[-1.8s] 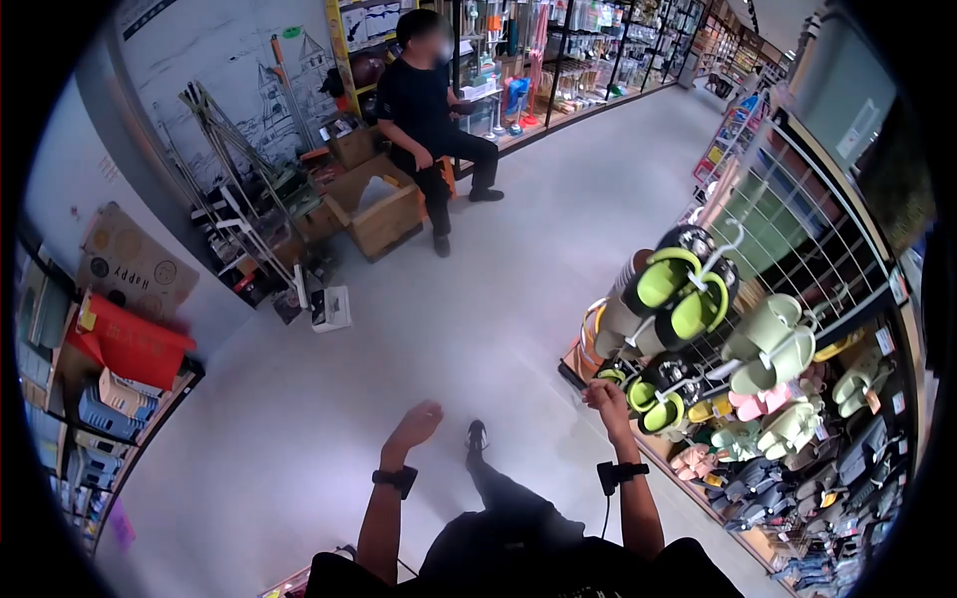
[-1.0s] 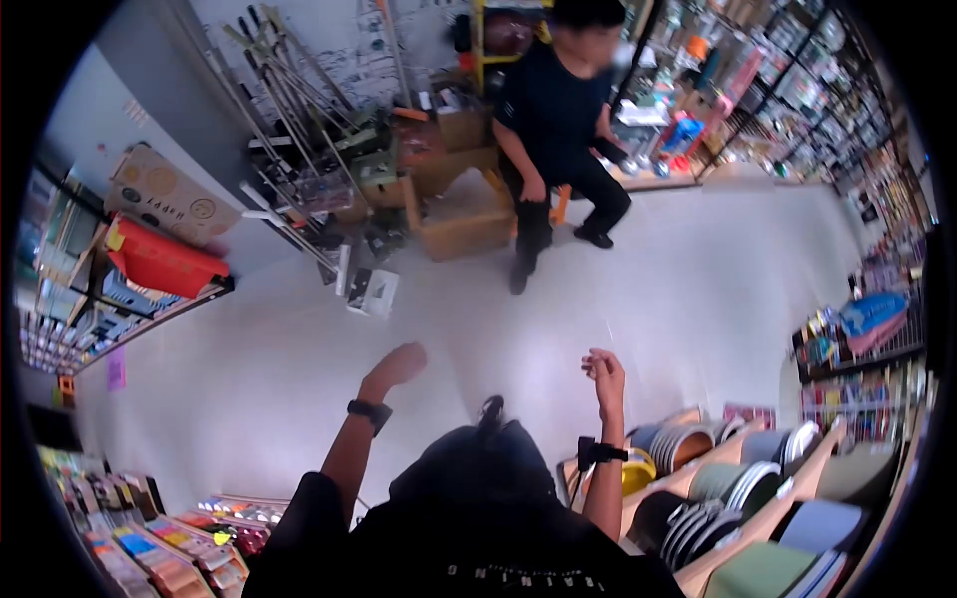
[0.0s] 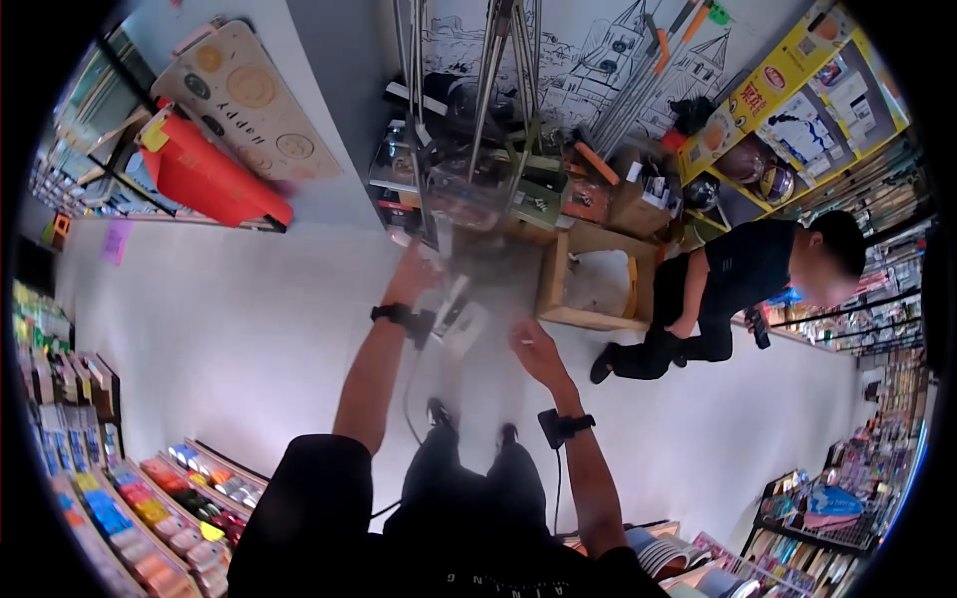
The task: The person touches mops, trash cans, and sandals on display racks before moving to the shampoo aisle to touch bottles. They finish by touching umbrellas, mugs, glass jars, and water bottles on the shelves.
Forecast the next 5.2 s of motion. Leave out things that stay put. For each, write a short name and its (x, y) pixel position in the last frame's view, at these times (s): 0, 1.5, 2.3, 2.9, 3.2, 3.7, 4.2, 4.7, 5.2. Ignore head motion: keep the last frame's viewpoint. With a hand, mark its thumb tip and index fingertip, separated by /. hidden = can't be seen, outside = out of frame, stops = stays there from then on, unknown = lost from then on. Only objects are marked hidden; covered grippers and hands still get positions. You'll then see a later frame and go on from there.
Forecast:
white flat mop: (437, 292) (336, 198) (350, 162) (355, 174) (368, 184) hidden hidden hidden hidden
left hand: (437, 259)/(432, 246) (330, 143)/(329, 154) (346, 124)/(347, 130) (359, 192)/(363, 202) (526, 242)/(525, 250) (720, 391)/(718, 396) (794, 473)/(791, 477) (838, 439)/(836, 441) (846, 479)/(844, 480)
right hand: (510, 340)/(517, 318) (323, 178)/(331, 164) (359, 174)/(380, 174) (482, 250)/(479, 244) (595, 374)/(594, 362) (658, 545)/(659, 537) (722, 558)/(722, 553) (802, 528)/(802, 522) (815, 534)/(816, 530)

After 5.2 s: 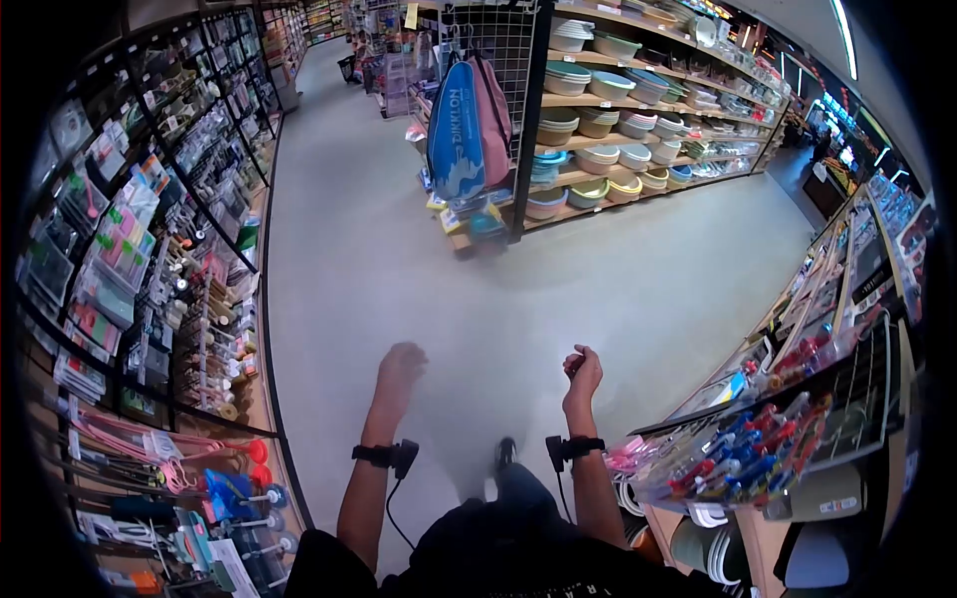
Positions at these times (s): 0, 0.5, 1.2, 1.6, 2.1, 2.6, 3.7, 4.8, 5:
left hand: (406, 347)/(412, 351) (292, 229)/(296, 230) (355, 100)/(357, 103) (388, 66)/(393, 65) (437, 47)/(443, 47) (432, 43)/(437, 41) (451, 40)/(451, 37) (438, 44)/(442, 36) (431, 59)/(437, 50)
right hand: (585, 348)/(572, 347) (418, 171)/(412, 173) (417, 92)/(418, 93) (430, 44)/(443, 39) (442, 36)/(445, 37) (433, 33)/(439, 33) (464, 44)/(473, 49) (451, 40)/(456, 42) (438, 63)/(445, 62)

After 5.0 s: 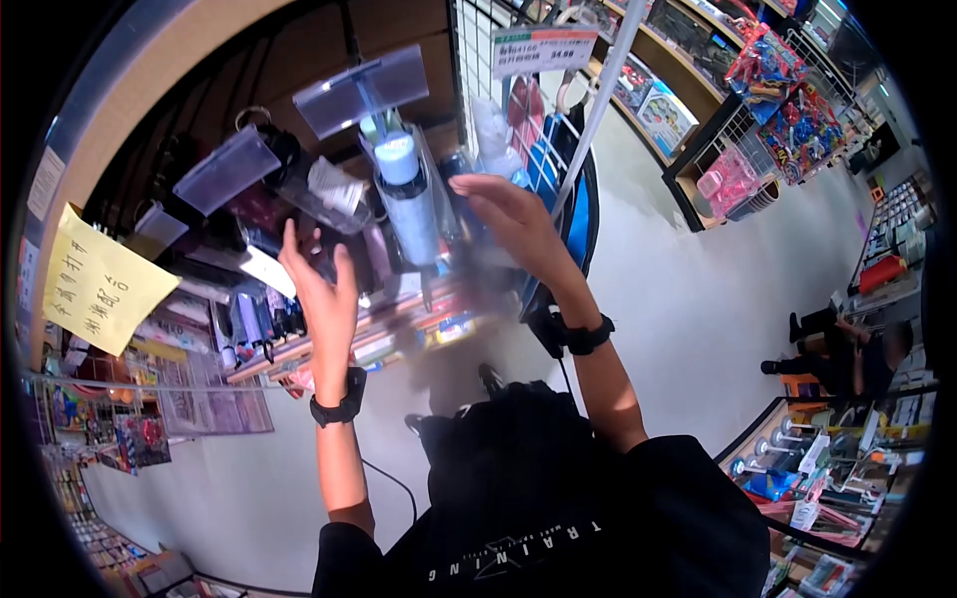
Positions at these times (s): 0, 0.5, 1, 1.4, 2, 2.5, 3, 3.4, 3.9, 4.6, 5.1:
left hand: (343, 249)/(300, 223) (393, 385)/(388, 375) (356, 443)/(350, 435) (329, 471)/(324, 462) (297, 496)/(291, 486) (264, 518)/(265, 513) (227, 516)/(232, 513) (183, 474)/(187, 473) (158, 428)/(160, 426) (143, 389)/(146, 388) (131, 323)/(134, 321)
right hand: (473, 199)/(460, 181) (466, 300)/(459, 290) (502, 277)/(486, 294) (476, 318)/(471, 324) (435, 421)/(430, 421) (353, 452)/(353, 452) (197, 465)/(203, 454) (157, 387)/(168, 370) (124, 373)/(131, 356) (131, 351)/(137, 343) (124, 235)/(130, 228)

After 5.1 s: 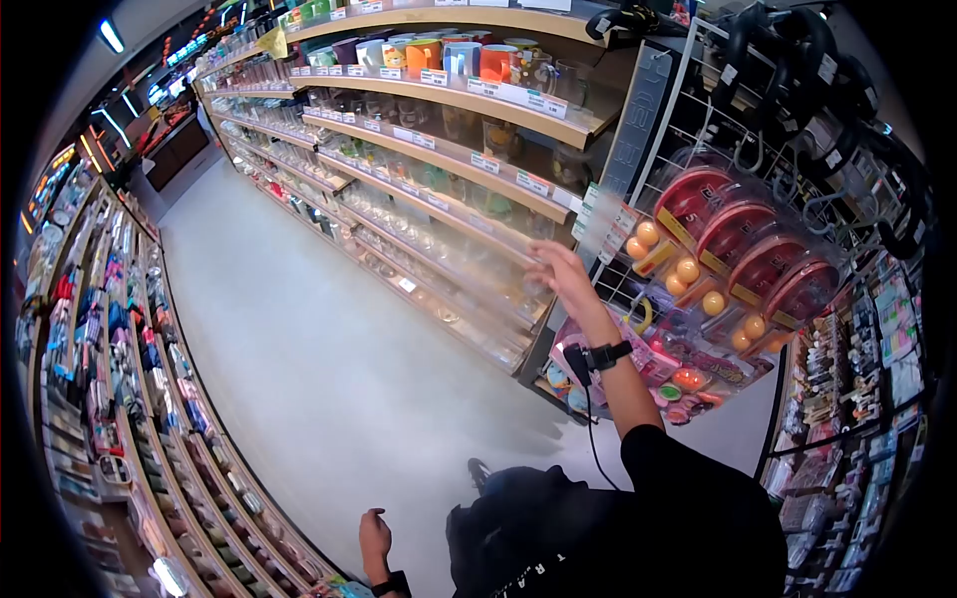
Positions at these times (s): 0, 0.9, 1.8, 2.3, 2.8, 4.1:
glass mug with yellow print: hidden (504, 154) (456, 132) stops
left hand: (380, 519)/(383, 512) (457, 123)/(456, 132) (474, 129)/(472, 140) (422, 119)/(419, 125) (420, 121)/(422, 126) (385, 114)/(373, 103)
right hand: (543, 252)/(533, 247) (519, 151)/(517, 165) (548, 158)/(558, 158) (577, 174)/(584, 175) (574, 173)/(581, 168) (538, 180)/(537, 176)

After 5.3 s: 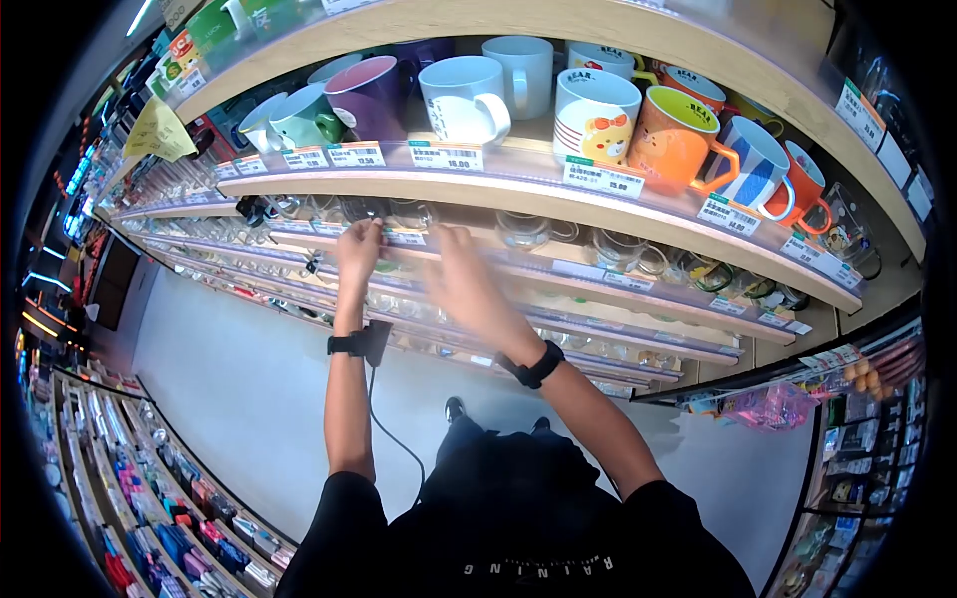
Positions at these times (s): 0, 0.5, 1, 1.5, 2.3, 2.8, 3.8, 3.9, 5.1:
left hand: (378, 219)/(382, 225) (391, 223)/(399, 229) (321, 239)/(312, 221) (323, 227)/(296, 206) (303, 282)/(290, 258) (243, 344)/(236, 330) (196, 346)/(199, 346) (194, 342)/(197, 341) (198, 323)/(202, 322)
right hand: (431, 264)/(441, 238) (448, 215)/(457, 216) (460, 226)/(468, 220) (466, 237)/(466, 223) (395, 258)/(395, 254) (305, 298)/(307, 294) (237, 227)/(243, 210) (240, 227)/(246, 209) (233, 233)/(240, 213)

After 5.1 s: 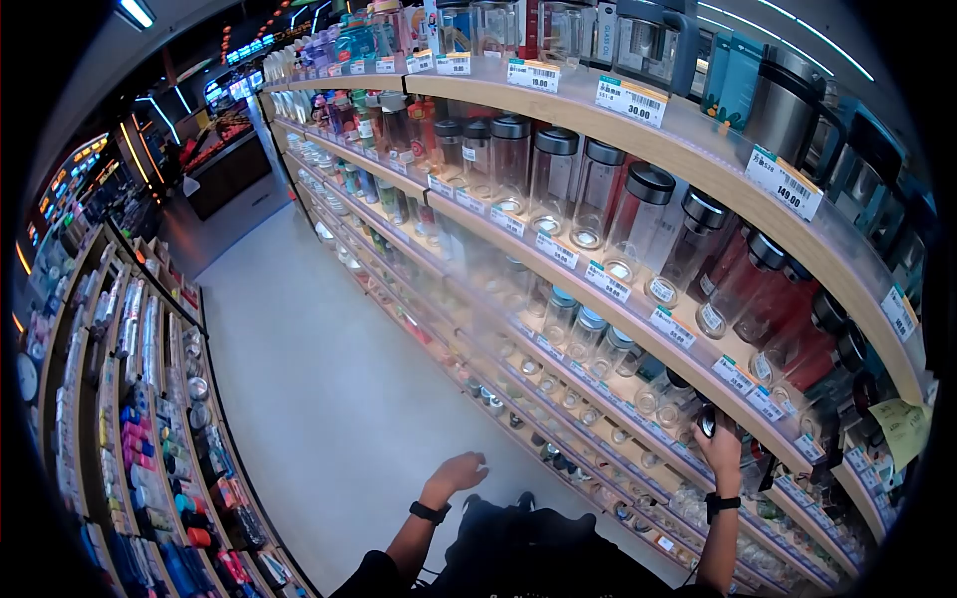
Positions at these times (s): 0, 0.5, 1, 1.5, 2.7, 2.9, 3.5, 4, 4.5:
left hand: (486, 470)/(483, 463) (494, 477)/(488, 469) (497, 483)/(491, 475) (506, 483)/(501, 474) (512, 485)/(509, 476) (506, 485)/(503, 476) (620, 449)/(623, 433) (629, 441)/(627, 439) (621, 445)/(624, 437)
right hand: (697, 429)/(717, 406) (720, 418)/(727, 406) (728, 425)/(734, 411) (731, 440)/(738, 429) (752, 451)/(763, 440) (741, 466)/(751, 455) (656, 462)/(665, 459) (648, 463)/(650, 464) (630, 452)/(636, 447)

